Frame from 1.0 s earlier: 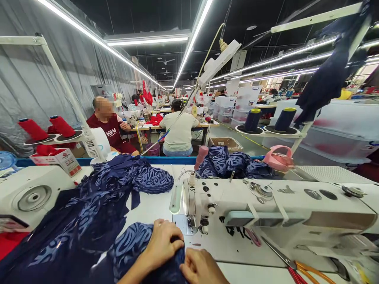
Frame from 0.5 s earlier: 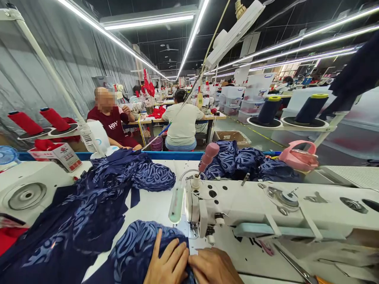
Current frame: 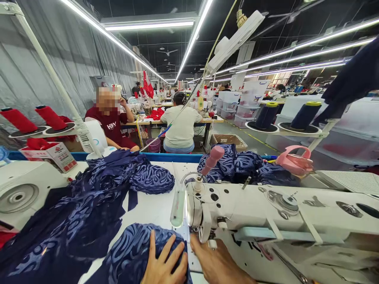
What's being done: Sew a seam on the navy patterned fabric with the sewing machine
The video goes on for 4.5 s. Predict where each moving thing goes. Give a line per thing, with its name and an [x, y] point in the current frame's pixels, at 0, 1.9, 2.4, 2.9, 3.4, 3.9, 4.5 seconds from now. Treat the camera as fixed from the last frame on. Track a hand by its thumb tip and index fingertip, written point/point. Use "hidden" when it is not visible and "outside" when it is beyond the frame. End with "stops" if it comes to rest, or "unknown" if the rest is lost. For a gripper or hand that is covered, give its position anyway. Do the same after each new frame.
navy patterned fabric piece: [142, 254] [150, 242] [156, 238] [157, 238] [155, 237] [155, 235] [156, 232]
left hand: [187, 265]/[187, 256] [189, 250]/[192, 237] [169, 266]/[178, 262] [179, 253]/[181, 246] [187, 249]/[193, 249] [193, 253]/[195, 248] [187, 249]/[193, 251]

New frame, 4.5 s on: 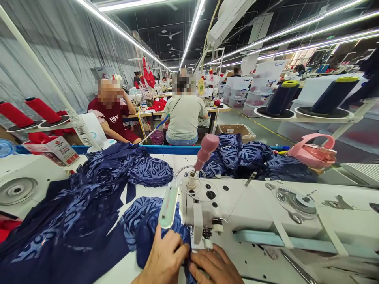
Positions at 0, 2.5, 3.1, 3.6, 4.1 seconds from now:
navy patterned fabric piece: [151, 227] [155, 217] [154, 217] [153, 218] [156, 215]
left hand: [182, 246]/[188, 247] [171, 244]/[178, 242] unknown

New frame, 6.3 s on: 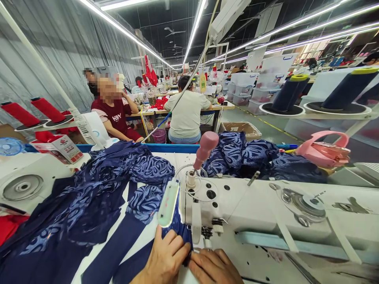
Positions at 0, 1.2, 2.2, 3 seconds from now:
navy patterned fabric piece: [155, 215] [154, 215] [153, 215] [150, 208]
left hand: [182, 246]/[191, 244] [180, 242]/[191, 241] [173, 256]/[189, 249] [173, 227]/[185, 229]
right hand: [194, 264]/[188, 260] [204, 263]/[191, 245] [205, 262]/[189, 243] [208, 252]/[201, 255]

